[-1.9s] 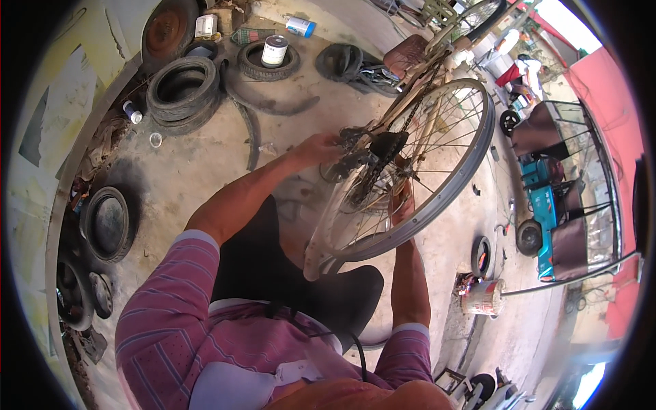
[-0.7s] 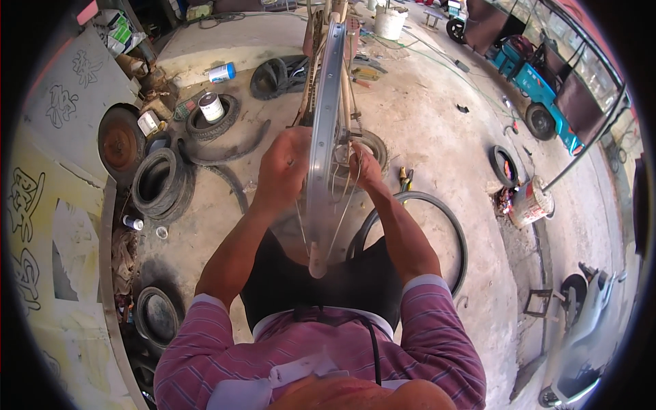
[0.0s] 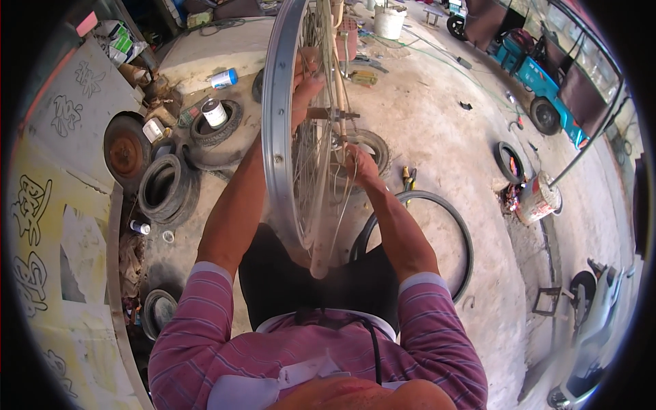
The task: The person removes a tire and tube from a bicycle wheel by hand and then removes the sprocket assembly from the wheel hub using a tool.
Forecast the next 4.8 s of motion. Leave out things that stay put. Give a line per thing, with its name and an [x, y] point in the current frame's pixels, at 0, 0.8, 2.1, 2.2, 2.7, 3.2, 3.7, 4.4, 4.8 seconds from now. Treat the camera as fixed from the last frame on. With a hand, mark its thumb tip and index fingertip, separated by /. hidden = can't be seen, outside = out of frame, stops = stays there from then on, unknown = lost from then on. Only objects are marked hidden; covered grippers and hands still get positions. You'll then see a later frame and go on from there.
silver spoked bicycle wheel with sprocket: [302, 118] [314, 145] [349, 153] [347, 149] [353, 139] [368, 139] [385, 173] [468, 180] [513, 232]
dark bicycle chain: hidden hidden [300, 88] [296, 85] [286, 87] [290, 102] [291, 113] [294, 122] [294, 122]
left hand: [318, 78]/[314, 54] [322, 90]/[317, 72] [307, 175]/[295, 168] [306, 176]/[296, 169] [300, 165]/[295, 161] [301, 170]/[296, 172] [301, 174]/[298, 173] [324, 209]/[320, 194] [345, 260]/[351, 248]
right hand: [349, 156]/[347, 145] [352, 156]/[354, 154] [335, 185]/[332, 173] [334, 182]/[331, 169] [340, 165]/[338, 160] [357, 173]/[351, 155] [380, 209]/[369, 189] [485, 242]/[470, 203] [496, 254]/[497, 239]

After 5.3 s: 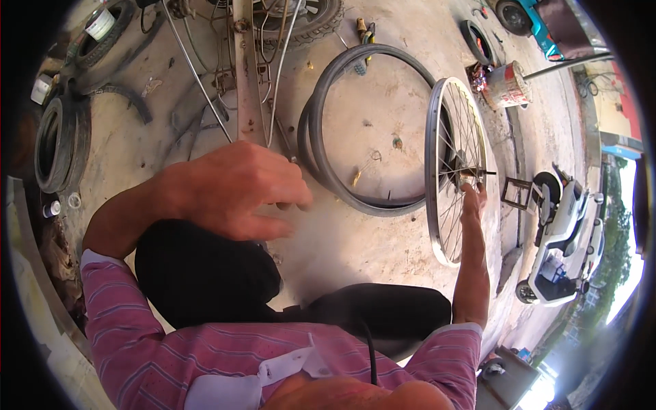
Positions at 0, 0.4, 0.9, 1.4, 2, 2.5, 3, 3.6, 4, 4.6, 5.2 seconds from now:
silver spoked bicycle wheel with sprocket: [458, 171] [440, 223] [435, 232] [442, 236] [453, 241] [512, 261] [506, 223] [479, 185] [481, 185] [478, 182] [488, 167]
black rubber rim strip: hidden hidden hidden [183, 135] [288, 204] [367, 212] [397, 119] [393, 88] [549, 222] [427, 89] [498, 78]
left hand: [282, 228]/[299, 203] [261, 237]/[265, 225] [192, 156]/[175, 144] [178, 158]/[175, 159] [311, 227]/[311, 225] [403, 209]/[405, 208] [464, 82]/[450, 84] [464, 51]/[465, 48] [619, 200]/[630, 212] [514, 70]/[502, 67] [557, 134]/[552, 124]
right hand: [465, 183]/[475, 180] [443, 229]/[459, 224] [437, 245]/[452, 242] [438, 251]/[460, 246] [403, 258]/[415, 242] [515, 280]/[520, 264] [513, 273]/[523, 238] [514, 261]/[518, 246] [517, 256]/[521, 241] [513, 241]/[519, 227] [535, 173]/[553, 147]

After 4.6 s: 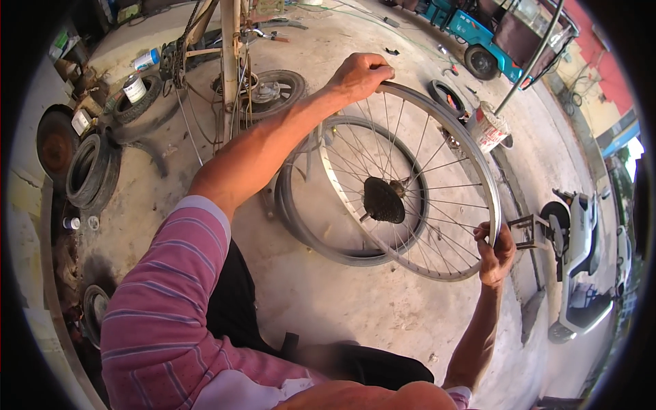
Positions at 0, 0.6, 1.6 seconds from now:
silver spoked bicycle wheel with sprocket: [407, 184] [388, 153] [391, 154]
black rubber rim strip: [333, 118] [353, 76] [424, 114]
left hand: [395, 72]/[392, 77] [438, 90]/[436, 88] [576, 103]/[567, 110]
right hand: [483, 244]/[485, 226] [441, 139]/[451, 108] [495, 124]/[482, 122]

